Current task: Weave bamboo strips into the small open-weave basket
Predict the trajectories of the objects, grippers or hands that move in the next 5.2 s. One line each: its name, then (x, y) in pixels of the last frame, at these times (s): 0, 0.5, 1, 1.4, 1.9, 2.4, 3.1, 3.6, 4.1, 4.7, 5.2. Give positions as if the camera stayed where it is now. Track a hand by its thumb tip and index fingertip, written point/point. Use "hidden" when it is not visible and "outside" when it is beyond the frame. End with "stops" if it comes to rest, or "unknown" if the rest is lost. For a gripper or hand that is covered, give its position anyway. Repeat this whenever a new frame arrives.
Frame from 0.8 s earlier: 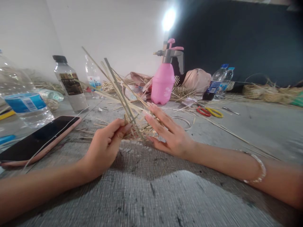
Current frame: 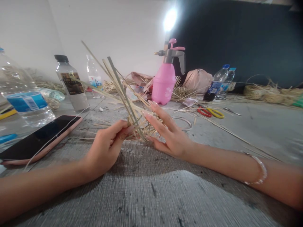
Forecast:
left hand: (130, 129)/(125, 141) (130, 129)/(122, 141) (129, 129)/(124, 140) (129, 128)/(123, 141) (130, 129)/(124, 141) (129, 129)/(120, 142) (128, 127)/(126, 137) (127, 126)/(128, 135) stops
right hand: (150, 138)/(144, 115) (153, 135)/(145, 115) (153, 136)/(145, 115) (153, 136)/(145, 115) (152, 137)/(146, 114) (153, 135)/(145, 114) (151, 137)/(149, 110) (156, 142)/(149, 111) (158, 138)/(147, 114) (154, 140)/(147, 114) (153, 139)/(147, 112)

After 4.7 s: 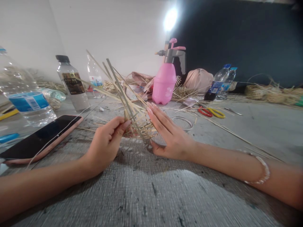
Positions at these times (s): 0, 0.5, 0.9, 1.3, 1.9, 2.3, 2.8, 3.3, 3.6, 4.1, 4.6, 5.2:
small open-weave bamboo basket: (142, 127) (142, 126) (142, 126) (141, 125) (142, 126) (141, 126) (143, 126) (148, 131) (153, 133) (153, 134) (147, 136) (140, 131)
left hand: (127, 124)/(127, 133) (127, 125)/(126, 133) (127, 124)/(125, 134) (127, 124)/(122, 136) (128, 125)/(126, 135) (128, 125)/(126, 135) (128, 126)/(127, 135) (131, 145)/(142, 148) (132, 149)/(143, 158) (136, 155)/(155, 159) (135, 150)/(143, 155) (128, 130)/(131, 137)
right hand: (154, 139)/(147, 113) (154, 138)/(148, 111) (156, 138)/(148, 111) (158, 138)/(147, 110) (151, 140)/(148, 110) (153, 139)/(149, 110) (151, 138)/(148, 112) (151, 139)/(145, 132) (146, 148)/(149, 144) (153, 142)/(156, 156) (154, 134)/(152, 136) (142, 145)/(137, 112)

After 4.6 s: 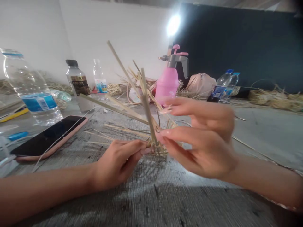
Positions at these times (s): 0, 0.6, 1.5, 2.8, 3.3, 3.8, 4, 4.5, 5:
small open-weave bamboo basket: (156, 137) (148, 133) (149, 134) (148, 132) (148, 133) (148, 133) (148, 131) (152, 131) (155, 132)
left hand: (144, 150)/(151, 155) (137, 132)/(139, 139) (138, 130)/(139, 139) (135, 126)/(135, 136) (135, 127)/(135, 136) (136, 127)/(136, 135) (138, 118)/(139, 126) (145, 113)/(143, 123) (161, 112)/(152, 122)
right hand: (163, 136)/(163, 137) (149, 146)/(146, 116) (151, 146)/(144, 123) (151, 145)/(143, 121) (151, 146)/(145, 121) (151, 147)/(145, 123) (150, 146)/(146, 121) (153, 146)/(152, 116) (169, 116)/(172, 104)

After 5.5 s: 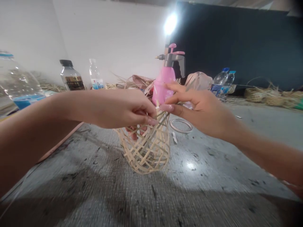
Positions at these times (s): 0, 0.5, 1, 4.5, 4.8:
small open-weave bamboo basket: (146, 143) (148, 143) (148, 145) (149, 119) (149, 119)
left hand: (156, 123)/(139, 132) (158, 123)/(153, 136) (159, 123)/(153, 139) (147, 108)/(145, 114) (143, 111)/(141, 114)
right hand: (160, 109)/(159, 111) (162, 114)/(165, 114) (163, 114)/(171, 118) (148, 127)/(148, 104) (147, 127)/(147, 106)

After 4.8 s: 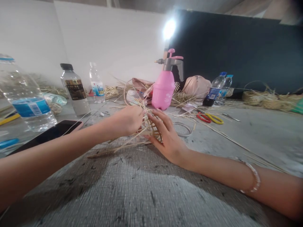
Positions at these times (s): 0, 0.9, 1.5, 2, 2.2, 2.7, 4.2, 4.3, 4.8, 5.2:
left hand: (143, 119)/(140, 123) (150, 134)/(143, 132) (146, 132)/(141, 132) (147, 132)/(142, 133) (148, 132)/(144, 132) (148, 134)/(147, 136) unknown
right hand: (147, 136)/(146, 115) (148, 139)/(148, 117) (148, 140)/(147, 118) (149, 140)/(147, 118) (149, 140)/(147, 118) (146, 142)/(148, 118) (147, 141)/(147, 117) (148, 140)/(147, 117) (149, 138)/(147, 117) (150, 137)/(150, 116)

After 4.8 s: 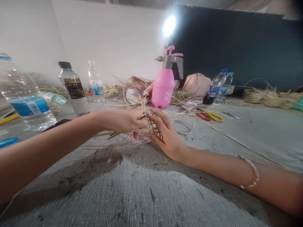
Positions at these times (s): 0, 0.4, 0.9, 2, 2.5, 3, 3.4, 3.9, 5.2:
small open-weave bamboo basket: (150, 127) (150, 126) (151, 126) (142, 137) (144, 136) (141, 135) (147, 135) (149, 136) (142, 130)
left hand: (146, 125)/(142, 130) (151, 111)/(147, 121) (149, 111)/(143, 120) (134, 127)/(127, 133) (141, 125)/(130, 130) (132, 124)/(133, 131) (145, 121)/(146, 129) (151, 120)/(153, 125) unknown
right hand: (147, 134)/(145, 113) (148, 134)/(147, 112) (145, 133)/(150, 111) (157, 116)/(165, 122) (160, 109)/(168, 115) (150, 141)/(148, 142) (141, 157)/(142, 139) (143, 152)/(143, 135) (158, 119)/(159, 116)

